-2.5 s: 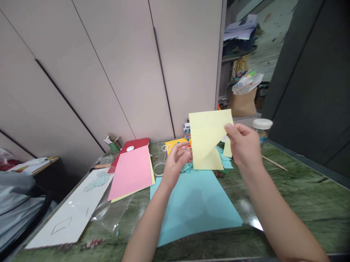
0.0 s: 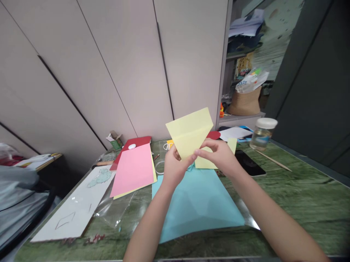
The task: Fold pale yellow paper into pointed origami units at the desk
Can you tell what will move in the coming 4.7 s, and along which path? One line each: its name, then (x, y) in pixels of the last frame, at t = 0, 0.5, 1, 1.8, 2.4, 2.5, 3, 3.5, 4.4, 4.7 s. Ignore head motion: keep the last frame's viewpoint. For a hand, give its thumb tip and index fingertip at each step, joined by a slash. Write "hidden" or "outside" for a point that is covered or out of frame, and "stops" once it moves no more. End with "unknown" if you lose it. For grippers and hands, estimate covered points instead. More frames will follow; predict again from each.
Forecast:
pale yellow paper piece with a pointed corner: (190, 132) (199, 136) (195, 132) (209, 124) (222, 117) (230, 113) (208, 125) (202, 128) (214, 125) (218, 123)
left hand: (199, 154)/(190, 142) (205, 160)/(197, 144) (202, 155)/(193, 141) (204, 154)/(196, 144) (196, 154)/(188, 146) (194, 153)/(185, 144) (202, 155)/(192, 146) (202, 157)/(191, 148) (200, 156)/(192, 149) (200, 156)/(195, 149)
right hand: (194, 152)/(196, 154) (216, 137)/(221, 140) (204, 147)/(201, 147) (211, 141)/(214, 145) (224, 128)/(228, 136) (231, 125)/(235, 133) (206, 143)/(210, 147) (202, 150)/(203, 150) (234, 127)/(230, 125) (239, 123)/(232, 121)

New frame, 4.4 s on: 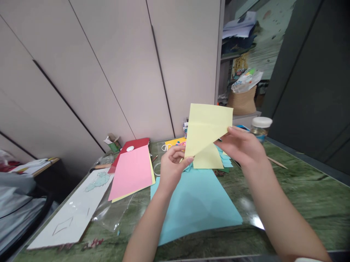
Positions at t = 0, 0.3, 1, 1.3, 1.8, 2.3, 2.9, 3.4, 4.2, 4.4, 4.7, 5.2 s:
pale yellow paper piece with a pointed corner: (207, 126) (210, 124) (210, 124) (220, 133) (194, 142) (192, 142) (194, 141) (192, 142) (189, 141) (196, 148) (191, 157) (194, 145)
left hand: (194, 157)/(187, 150) (193, 158)/(189, 150) (193, 157)/(187, 149) (188, 153)/(183, 148) (185, 155)/(175, 142) (180, 152)/(172, 142) (179, 155)/(174, 138) (170, 155)/(178, 150) (177, 159)/(183, 156) (175, 157)/(167, 141) (191, 171)/(189, 159) (170, 146)/(159, 132)
right hand: (226, 127)/(222, 126) (231, 124)/(224, 122) (232, 122)/(225, 121) (240, 120)/(234, 120) (214, 137)/(217, 142) (208, 143)/(211, 126) (206, 147)/(204, 142) (203, 146)/(200, 144) (203, 139)/(208, 128) (202, 144)/(202, 131) (195, 156)/(189, 140) (205, 137)/(209, 126)

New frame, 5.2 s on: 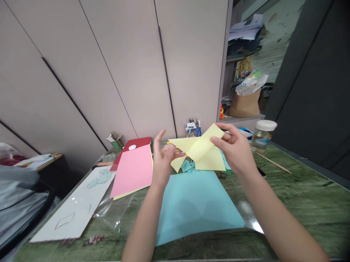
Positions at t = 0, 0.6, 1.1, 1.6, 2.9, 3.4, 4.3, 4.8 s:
left hand: (176, 145)/(165, 131) (185, 157)/(179, 135) (190, 155)/(178, 135) (192, 158)/(186, 139) (183, 153)/(181, 142) (190, 158)/(182, 138) (196, 161)/(182, 136) (196, 162)/(183, 137)
right hand: (211, 138)/(215, 126) (211, 141)/(216, 127) (201, 148)/(197, 143) (199, 149)/(199, 149) (199, 150)/(197, 149) (201, 149)/(199, 149) (202, 148)/(202, 150) (207, 144)/(206, 146)

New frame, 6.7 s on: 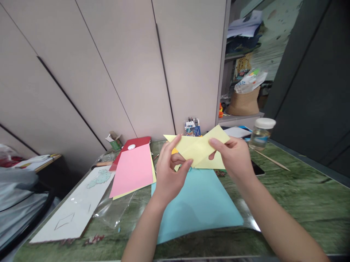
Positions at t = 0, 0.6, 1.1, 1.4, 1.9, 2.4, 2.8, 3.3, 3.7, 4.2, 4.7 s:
left hand: (191, 159)/(180, 136) (192, 159)/(180, 136) (193, 159)/(194, 148) (194, 160)/(196, 149) (195, 161)/(194, 146) (195, 162)/(195, 147) (195, 163)/(194, 146) (197, 162)/(193, 143) (197, 162)/(197, 149) (197, 163)/(198, 149) (196, 162)/(190, 142)
right hand: (208, 139)/(211, 153) (200, 147)/(197, 146) (200, 147)/(198, 148) (201, 147)/(200, 147) (200, 149)/(199, 150) (200, 149)/(199, 150) (200, 150)/(199, 151) (200, 150)/(199, 151) (200, 149)/(200, 153) stops

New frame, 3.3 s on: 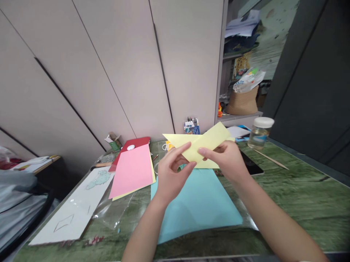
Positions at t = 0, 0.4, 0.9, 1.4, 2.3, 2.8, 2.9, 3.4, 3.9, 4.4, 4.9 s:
left hand: (196, 162)/(191, 144) (195, 162)/(195, 149) (195, 163)/(196, 149) (194, 162)/(188, 142) (193, 162)/(199, 158) (193, 162)/(197, 151) (194, 162)/(196, 150) (194, 161)/(192, 148) (193, 158)/(190, 145) stops
right hand: (198, 150)/(198, 151) (198, 150)/(198, 153) (198, 150)/(199, 154) (198, 150)/(200, 154) (198, 150)/(197, 153) (198, 151)/(198, 151) (198, 151)/(197, 151) (197, 150)/(201, 158) (192, 155)/(198, 158) (196, 149)/(202, 156) (197, 150)/(205, 158)

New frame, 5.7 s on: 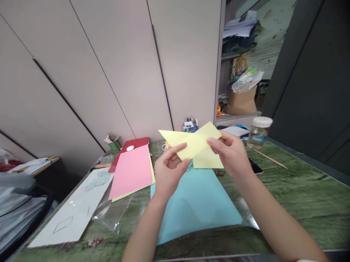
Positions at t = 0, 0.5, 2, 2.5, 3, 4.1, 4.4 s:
pale yellow paper piece with a pointed corner: (192, 142) (193, 145) (190, 151) (190, 152) (190, 150) (190, 149) (188, 148)
left hand: (191, 159)/(184, 145) (192, 160)/(185, 140) (187, 158)/(182, 143) (185, 155)/(180, 144) (182, 154)/(176, 142) (182, 152)/(176, 141) (179, 151)/(173, 140)
right hand: (208, 139)/(214, 148) (200, 146)/(202, 151) (194, 150)/(192, 146) (194, 151)/(192, 147) (200, 145)/(200, 149) (215, 135)/(217, 149) (213, 135)/(209, 149)

